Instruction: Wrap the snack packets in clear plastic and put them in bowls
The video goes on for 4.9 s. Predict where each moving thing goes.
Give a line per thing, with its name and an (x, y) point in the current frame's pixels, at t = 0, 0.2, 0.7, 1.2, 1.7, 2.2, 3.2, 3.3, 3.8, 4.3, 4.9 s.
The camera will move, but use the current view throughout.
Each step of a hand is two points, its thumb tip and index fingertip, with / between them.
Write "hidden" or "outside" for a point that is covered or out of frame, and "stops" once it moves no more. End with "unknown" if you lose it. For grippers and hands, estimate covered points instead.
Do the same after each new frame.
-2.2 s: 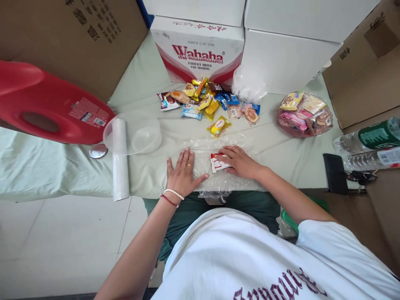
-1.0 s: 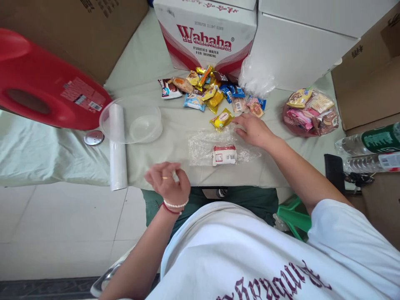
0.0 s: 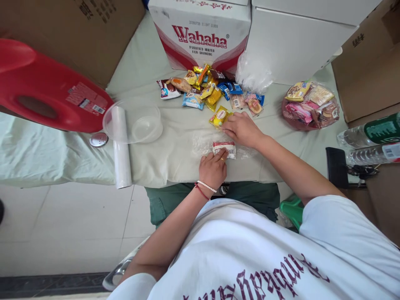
red and white snack packet: (224, 150) (221, 148) (221, 152) (223, 147) (222, 148) (222, 147) (222, 139) (225, 137) (309, 101) hidden hidden
clear plastic wrap sheet: (220, 145) (217, 147) (224, 150) (231, 150) (229, 150) (225, 149) (222, 139) (225, 137) (309, 101) hidden hidden
left hand: (224, 162)/(229, 152) (221, 163)/(225, 161) (197, 144)/(192, 146) (235, 162)/(237, 155) (232, 164)/(236, 155) (219, 159)/(226, 148) (197, 160)/(201, 157) stops
right hand: (225, 131)/(222, 132) (228, 156)/(217, 153) (229, 160)/(215, 160) (235, 173)/(229, 171) (240, 150)/(239, 149) (230, 152)/(228, 150) (222, 146)/(219, 140) (231, 143)/(225, 137) (320, 92)/(314, 96) (260, 66)/(253, 64) (279, 76)/(281, 80)

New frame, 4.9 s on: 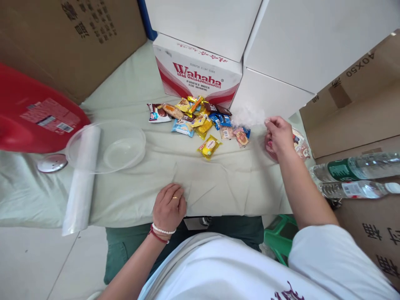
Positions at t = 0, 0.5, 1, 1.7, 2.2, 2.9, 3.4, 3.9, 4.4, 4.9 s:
clear plastic wrap sheet: (251, 117) (229, 189) (218, 197) (212, 199) (205, 192) (198, 196) (199, 187) (215, 187) (206, 188) (203, 188)
left hand: (180, 196)/(186, 192) (219, 200)/(207, 179) (201, 190)/(200, 194) (178, 180)/(176, 186) (163, 177)/(161, 184) (158, 171)/(159, 175) (193, 196)/(193, 190) (177, 201)/(183, 191) (181, 193)/(181, 174) (187, 200)/(180, 175)
right hand: (264, 121)/(265, 124) (239, 185)/(241, 183) (238, 199)/(225, 177) (237, 207)/(237, 203) (249, 185)/(253, 184) (211, 196)/(212, 197) (213, 182)/(213, 183) (250, 175)/(248, 175) (200, 193)/(196, 191) (181, 122)/(180, 118)

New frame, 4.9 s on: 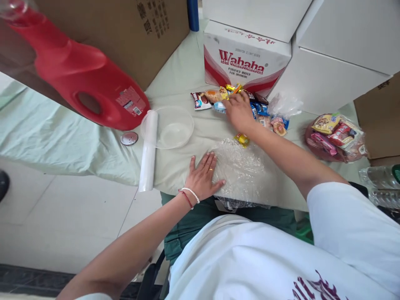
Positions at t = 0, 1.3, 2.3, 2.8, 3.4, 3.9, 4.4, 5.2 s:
clear plastic wrap sheet: (239, 172) (242, 177) (248, 167) (248, 170) (248, 165) (236, 163) (243, 169) (253, 171)
light blue snack packet: (219, 107) (242, 171) (242, 170) (242, 170) (242, 165) (240, 167) (239, 167) (245, 168)
left hand: (223, 180)/(218, 157) (214, 175)/(215, 158) (219, 171)/(221, 168) (204, 162)/(199, 157) (241, 176)/(247, 168) (239, 173)/(243, 169) (216, 161)/(218, 157) (245, 180)/(251, 172)
right hand: (223, 107)/(221, 104) (249, 180)/(245, 164) (260, 206)/(259, 181) (262, 159)/(258, 148) (240, 144)/(242, 151) (246, 163)/(240, 161) (241, 175)/(231, 165) (267, 175)/(265, 168)

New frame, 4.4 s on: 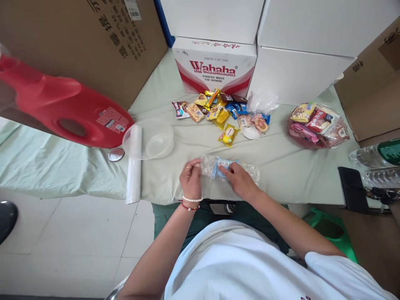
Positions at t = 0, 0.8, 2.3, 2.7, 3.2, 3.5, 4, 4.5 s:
clear plastic wrap sheet: (228, 169) (238, 170) (265, 151) (347, 113) (343, 113) (340, 114) (334, 114) (334, 114)
light blue snack packet: (225, 168) (229, 168) (265, 151) (347, 113) (343, 113) (340, 114) (334, 114) (334, 114)
clear plastic wrap sheet: (251, 133) (251, 133) (251, 133) (251, 133) (251, 133) (251, 133) (251, 133) (247, 160)
left hand: (199, 165)/(202, 161) (231, 180)/(236, 171) (206, 178)/(210, 174) (207, 179)/(211, 173) (207, 179)/(211, 174) (208, 179)/(211, 175) (207, 179)/(211, 176) (226, 179)/(227, 176)
right hand: (228, 176)/(217, 167) (251, 172)/(249, 165) (274, 155)/(268, 145) (360, 102)/(355, 100) unknown

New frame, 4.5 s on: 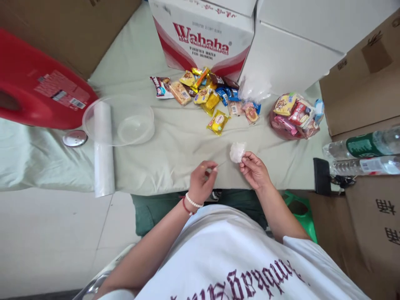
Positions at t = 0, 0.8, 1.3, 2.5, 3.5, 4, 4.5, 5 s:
clear plastic wrap sheet: (238, 152) (219, 161) (223, 174) (222, 164) (216, 163) stops
left hand: (215, 170)/(217, 168) (216, 167)/(213, 164) (218, 171)/(216, 159) (202, 177)/(198, 170) (208, 157)/(207, 169) (204, 160)/(201, 165) (208, 161)/(203, 166) (183, 164)/(178, 161)
right hand: (242, 160)/(243, 157) (239, 164)/(238, 162) (226, 165)/(225, 168) (245, 150)/(247, 160) (235, 163)/(227, 160) (224, 165)/(222, 167) (225, 166)/(224, 165) (243, 161)/(243, 160)

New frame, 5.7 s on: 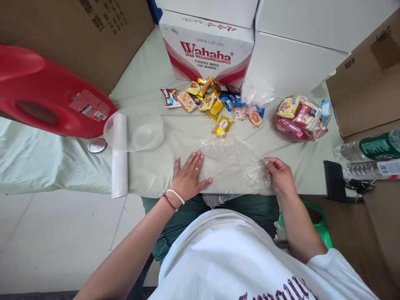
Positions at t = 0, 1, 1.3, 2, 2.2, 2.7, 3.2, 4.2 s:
clear plastic wrap sheet: (234, 167) (225, 165) (223, 164) (216, 168) (217, 168) (219, 166) (218, 169) (218, 154)
brown and white snack packet: (171, 97) (171, 97) (171, 97) (171, 97) (162, 93) (210, 112) (219, 151) (217, 161)
left hand: (210, 178)/(205, 157) (191, 158)/(193, 153) (186, 162)/(191, 157) (203, 168)/(203, 152) (202, 167)/(202, 152) (202, 167)/(203, 152) (203, 167)/(201, 150) (185, 155)/(186, 157)
right hand: (263, 162)/(264, 163) (201, 185)/(200, 166) (199, 185)/(195, 172) (200, 142)/(202, 145) (166, 111)/(162, 96) (205, 94)/(204, 92) (222, 159)/(218, 145) (244, 162)/(242, 165)

